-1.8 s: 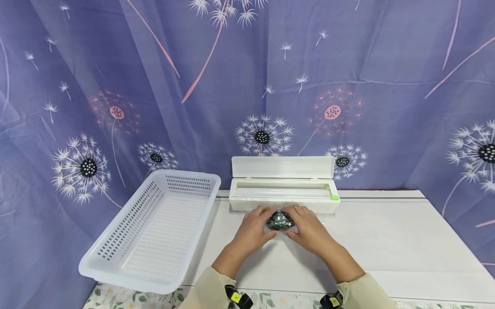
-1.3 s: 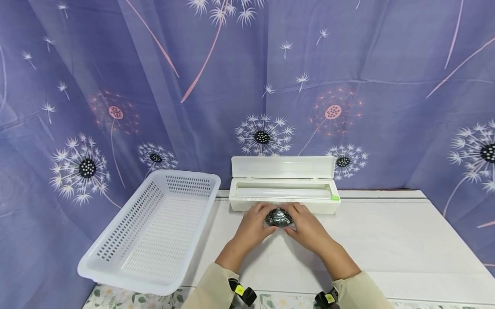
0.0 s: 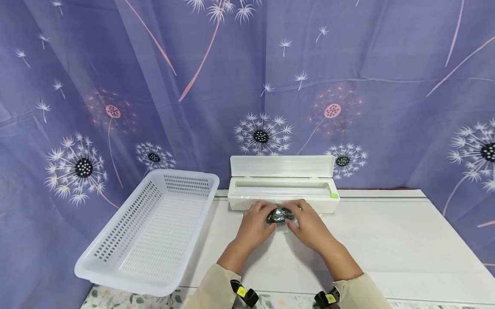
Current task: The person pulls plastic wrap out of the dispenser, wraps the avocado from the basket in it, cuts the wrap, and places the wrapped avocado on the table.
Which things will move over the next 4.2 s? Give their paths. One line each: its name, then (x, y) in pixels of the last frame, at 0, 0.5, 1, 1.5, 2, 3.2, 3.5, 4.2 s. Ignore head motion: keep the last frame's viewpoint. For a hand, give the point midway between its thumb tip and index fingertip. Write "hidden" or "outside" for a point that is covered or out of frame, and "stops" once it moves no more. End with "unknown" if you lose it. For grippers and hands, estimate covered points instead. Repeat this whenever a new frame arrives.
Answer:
clear plastic wrap sheet: (282, 212) (293, 215) (296, 218) (261, 219) stops
left hand: (278, 215) (280, 211) (290, 209) (303, 204) (317, 199) (340, 199) (340, 199) (336, 202)
right hand: (287, 213) (307, 198) (329, 190) (337, 189) (337, 192) stops

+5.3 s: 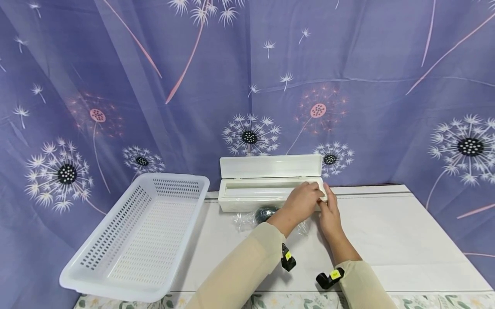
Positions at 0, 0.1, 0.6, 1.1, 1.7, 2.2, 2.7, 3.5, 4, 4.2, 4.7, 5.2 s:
left hand: (323, 199) (323, 199) (322, 199) (321, 197) (320, 197) (318, 198) (316, 198) stops

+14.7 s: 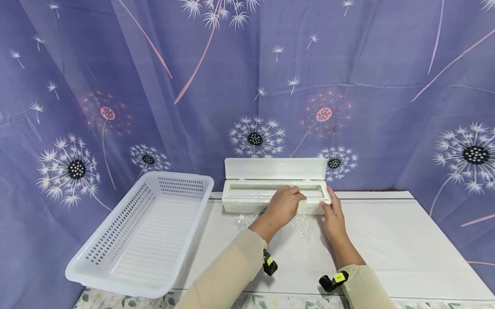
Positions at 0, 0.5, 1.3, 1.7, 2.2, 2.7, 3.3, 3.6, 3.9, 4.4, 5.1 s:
left hand: (304, 198) (303, 198) (301, 198) (300, 198) (298, 198) (297, 198) (296, 198) stops

